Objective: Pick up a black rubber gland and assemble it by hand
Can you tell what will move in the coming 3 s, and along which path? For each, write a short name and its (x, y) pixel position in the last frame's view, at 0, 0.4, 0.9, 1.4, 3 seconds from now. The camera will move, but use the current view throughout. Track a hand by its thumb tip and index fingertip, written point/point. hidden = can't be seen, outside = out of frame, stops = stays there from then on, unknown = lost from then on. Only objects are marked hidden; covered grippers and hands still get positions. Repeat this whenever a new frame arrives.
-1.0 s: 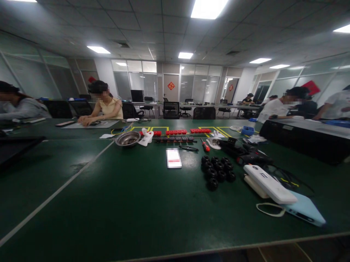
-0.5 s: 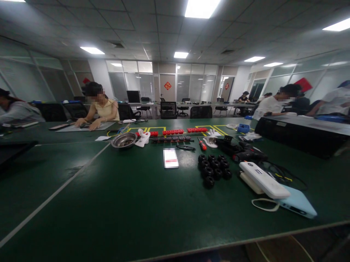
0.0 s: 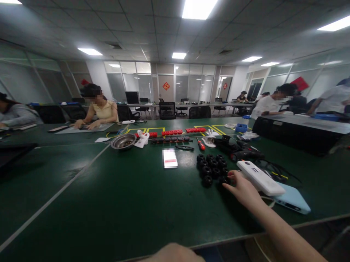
black rubber gland: (201, 159) (201, 159) (194, 156) (165, 192) (168, 174)
right hand: (225, 183)/(227, 175) (215, 158)/(218, 157) (192, 154)/(196, 153) (168, 192)/(167, 189) (169, 170)/(167, 178)

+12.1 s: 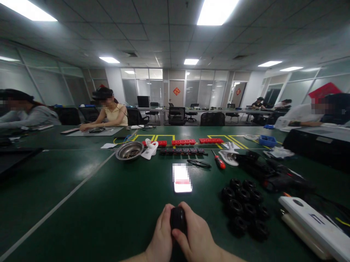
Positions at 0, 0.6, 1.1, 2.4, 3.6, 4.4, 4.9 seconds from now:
black rubber gland: (178, 219) (177, 214) (176, 210) (178, 208) (179, 213) stops
left hand: (169, 200)/(176, 214) (170, 196)/(176, 210) (168, 197)/(178, 212) (176, 195)/(180, 208) (180, 203)/(184, 207) (181, 204)/(184, 201) (181, 207)/(181, 201)
right hand: (175, 231)/(175, 206) (183, 224)/(171, 211) (187, 220)/(171, 207) (184, 217)/(179, 190) (181, 222)/(179, 194) (178, 222)/(180, 204) (179, 219)/(183, 207)

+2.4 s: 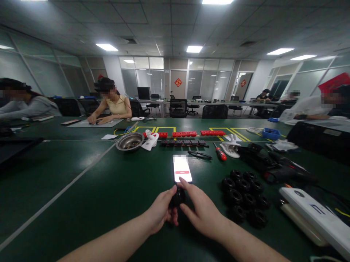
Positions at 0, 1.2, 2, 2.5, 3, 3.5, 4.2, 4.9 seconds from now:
left hand: (176, 184)/(180, 196) (181, 192)/(184, 196) (181, 193)/(184, 190) (181, 196)/(181, 190) (181, 196)/(180, 187) (177, 186)/(179, 189) (179, 190)/(179, 191) (181, 192)/(182, 191)
right hand: (184, 205)/(179, 179) (181, 209)/(180, 183) (178, 210)/(180, 192) (179, 207)/(183, 196) (180, 207)/(182, 194) (184, 204)/(180, 184) (184, 207)/(182, 189) (182, 207)/(180, 189)

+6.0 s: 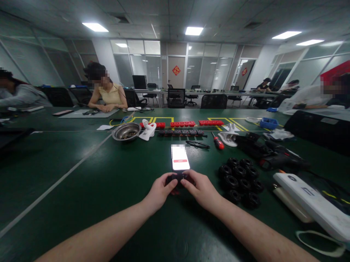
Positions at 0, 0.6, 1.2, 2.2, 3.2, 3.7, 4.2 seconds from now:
right hand: (182, 181)/(180, 177) (183, 177)/(182, 180) (185, 175)/(182, 180) (182, 181)/(179, 179) (181, 183)/(179, 174) (183, 178)/(186, 187) (181, 186)/(180, 176)

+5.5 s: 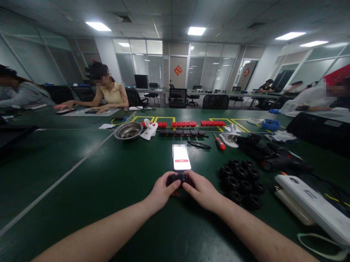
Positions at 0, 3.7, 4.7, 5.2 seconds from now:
black rubber gland: (178, 180) (174, 175) (180, 186) (180, 185)
left hand: (181, 180)/(179, 177) (178, 177)/(175, 171) (186, 190)/(184, 180) (186, 191)/(184, 179)

